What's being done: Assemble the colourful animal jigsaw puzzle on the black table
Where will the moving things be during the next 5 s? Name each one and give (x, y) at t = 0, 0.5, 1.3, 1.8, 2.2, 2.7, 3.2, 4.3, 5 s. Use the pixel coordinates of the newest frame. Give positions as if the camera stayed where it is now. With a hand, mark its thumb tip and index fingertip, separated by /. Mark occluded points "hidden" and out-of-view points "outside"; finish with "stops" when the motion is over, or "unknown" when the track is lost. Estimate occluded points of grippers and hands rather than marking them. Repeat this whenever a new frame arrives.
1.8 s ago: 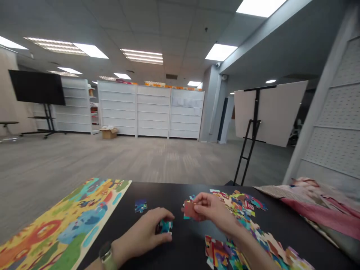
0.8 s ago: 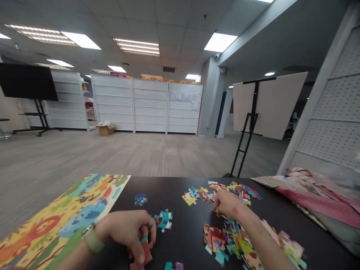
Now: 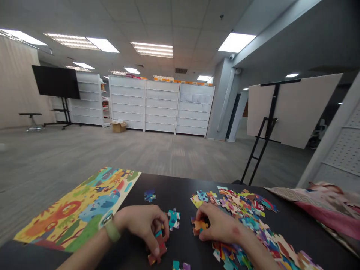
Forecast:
red-brown puzzle piece: (158, 248) (159, 248) (158, 237) (159, 244) (158, 241) (163, 228) (164, 225) (166, 216) (167, 209)
orange and purple puzzle piece: (200, 226) (177, 240) (179, 237) (173, 244) (172, 242) (176, 234) (177, 230) (177, 236) (184, 218)
left hand: (158, 263)/(164, 240) (154, 257)/(165, 228) (153, 239)/(160, 228) (156, 247)/(161, 234) (158, 248)/(160, 232) (156, 234)/(165, 220) (157, 230)/(167, 220) (162, 220)/(168, 210) (170, 208)/(165, 202)
right hand: (204, 240)/(200, 223) (178, 236)/(176, 225) (181, 228)/(177, 225) (177, 235)/(166, 235) (178, 233)/(169, 231) (178, 226)/(173, 219) (177, 224)/(177, 211) (177, 228)/(174, 206) (188, 218)/(183, 201)

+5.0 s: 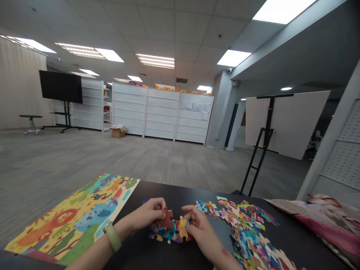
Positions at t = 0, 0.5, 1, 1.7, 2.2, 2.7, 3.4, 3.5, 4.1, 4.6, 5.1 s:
red-brown puzzle piece: (165, 220) (147, 184) (152, 189) (161, 197) (167, 204) (167, 216) stops
orange and purple puzzle piece: (183, 229) (199, 210) (189, 240) (189, 244) (190, 248) stops
navy puzzle piece with multicoloured edge: (157, 233) (157, 233) (157, 233) (160, 249) (187, 198) (181, 206) (181, 206) (180, 206) (178, 209) (176, 210) (175, 210)
left hand: (168, 218)/(164, 212) (148, 181)/(146, 179) unknown
right hand: (187, 230)/(181, 211) (201, 209)/(201, 199) (192, 235)/(187, 232) (171, 263)/(159, 240) (186, 198)/(191, 196) (184, 203)/(187, 203) (184, 202)/(185, 201) (183, 202)/(185, 201) (180, 205)/(183, 204) (178, 206)/(182, 206) (177, 207)/(181, 207)

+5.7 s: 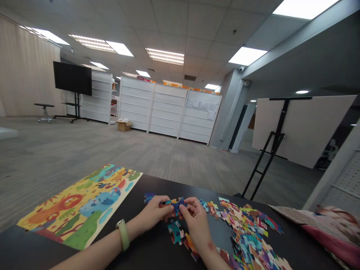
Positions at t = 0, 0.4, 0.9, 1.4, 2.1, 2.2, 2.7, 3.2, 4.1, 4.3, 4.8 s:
red-brown puzzle piece: (168, 208) (166, 205) (169, 202) (168, 201) (167, 200) (166, 201) (170, 205) (169, 204) (129, 229) stops
navy puzzle piece with multicoloured edge: (178, 206) (185, 200) (181, 204) (180, 205) (179, 206) (179, 208) (177, 210) (177, 210) (178, 217) (175, 221) (158, 234)
left hand: (178, 208)/(171, 211) (175, 198)/(170, 205) (173, 195)/(169, 198) (174, 195)/(170, 197) (173, 194)/(168, 197) (173, 194)/(168, 196) (175, 199)/(172, 201) (176, 199)/(171, 201) (147, 224)/(149, 221) (164, 225)/(170, 217) (157, 219)/(165, 215)
right hand: (180, 203)/(183, 204) (187, 200)/(191, 202) (181, 203)/(183, 197) (179, 204)/(182, 198) (179, 205)/(182, 199) (180, 206)/(181, 201) (178, 206)/(180, 201) (178, 205)/(179, 201) (177, 214)/(176, 207) (172, 220)/(173, 213) (179, 241)/(176, 219)

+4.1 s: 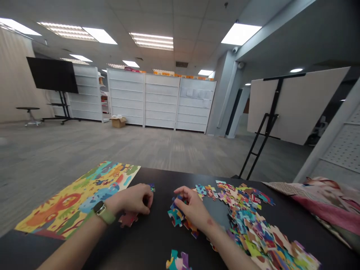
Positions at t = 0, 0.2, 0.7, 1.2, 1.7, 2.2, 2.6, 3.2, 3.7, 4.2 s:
orange and purple puzzle piece: (191, 227) (191, 227) (191, 226) (191, 225) (192, 224) (184, 225) (176, 211) (169, 221) (160, 223) (156, 229)
navy puzzle piece with multicoloured edge: (177, 202) (174, 206) (158, 220) (158, 220) (159, 220) (157, 204) (155, 204) (158, 205) (161, 203) (163, 204)
left hand: (147, 212)/(149, 209) (163, 211)/(168, 203) (156, 207)/(165, 202) (157, 204)/(159, 199) (151, 233)/(160, 212) (161, 204)/(156, 199) (149, 192)/(156, 191) (151, 206)/(166, 200) (155, 200)/(165, 199) (161, 201)/(166, 203)
right hand: (176, 200)/(174, 194) (171, 206)/(171, 199) (179, 223)/(175, 204) (176, 218)/(176, 205) (199, 244)/(194, 219) (192, 224)/(182, 211) (182, 215)/(179, 205) (173, 224)/(169, 212) (165, 227)/(160, 220) (172, 226)/(173, 220)

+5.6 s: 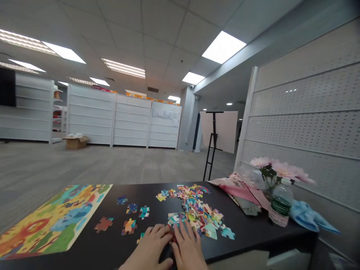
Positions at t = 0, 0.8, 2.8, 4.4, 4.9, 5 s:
left hand: (169, 266)/(176, 238) outside/(176, 247) unknown
right hand: (173, 246)/(170, 228) (202, 214)/(197, 211) (200, 210)/(198, 208) (142, 196)/(143, 187) (146, 193)/(146, 192) (147, 193)/(148, 188)

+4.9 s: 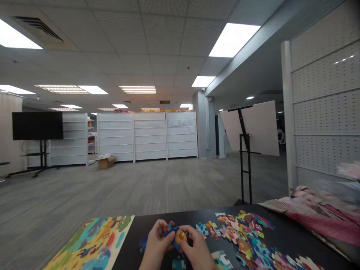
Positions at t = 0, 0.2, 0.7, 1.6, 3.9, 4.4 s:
dark blue patterned puzzle piece: (143, 245) (143, 245) (143, 245) (150, 245) (152, 256) (152, 256)
blue puzzle piece with yellow animal: (179, 236) (180, 238) (177, 228) (160, 243) (163, 254) (163, 254)
left hand: (174, 230)/(169, 229) (178, 236)/(172, 223) (177, 232)/(174, 222) (145, 254)/(156, 234) unknown
right hand: (176, 238)/(175, 234) (178, 240)/(178, 229) (178, 233)/(179, 223) (166, 243)/(161, 228) unknown

